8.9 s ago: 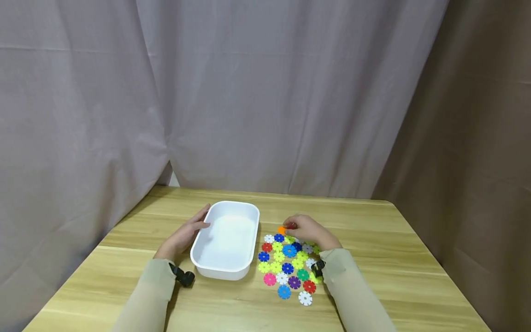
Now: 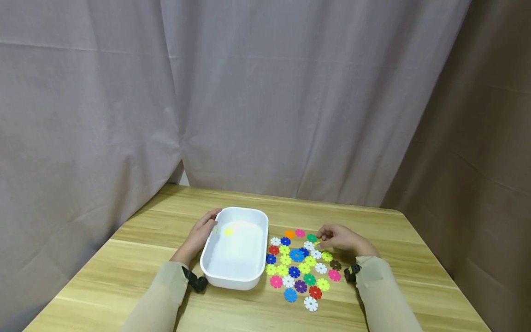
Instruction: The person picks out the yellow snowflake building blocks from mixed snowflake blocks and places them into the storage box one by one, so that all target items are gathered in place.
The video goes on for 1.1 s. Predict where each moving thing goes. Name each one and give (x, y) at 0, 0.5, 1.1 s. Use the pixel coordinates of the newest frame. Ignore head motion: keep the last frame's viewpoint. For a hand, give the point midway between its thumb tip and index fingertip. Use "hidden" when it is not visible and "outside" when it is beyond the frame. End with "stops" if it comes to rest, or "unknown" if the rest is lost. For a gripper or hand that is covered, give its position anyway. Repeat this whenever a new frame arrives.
yellow snowflake block: (319, 246) (319, 243) (319, 235)

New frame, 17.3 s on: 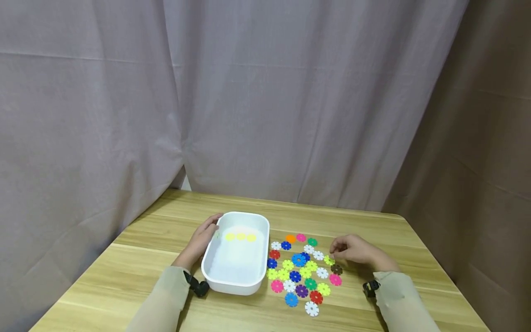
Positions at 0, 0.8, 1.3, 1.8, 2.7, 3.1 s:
yellow snowflake block: (329, 260) (328, 257) (329, 253) (328, 252) (308, 236) (278, 233)
right hand: (339, 253) (336, 256) (337, 253) (336, 249) (315, 234) (286, 231)

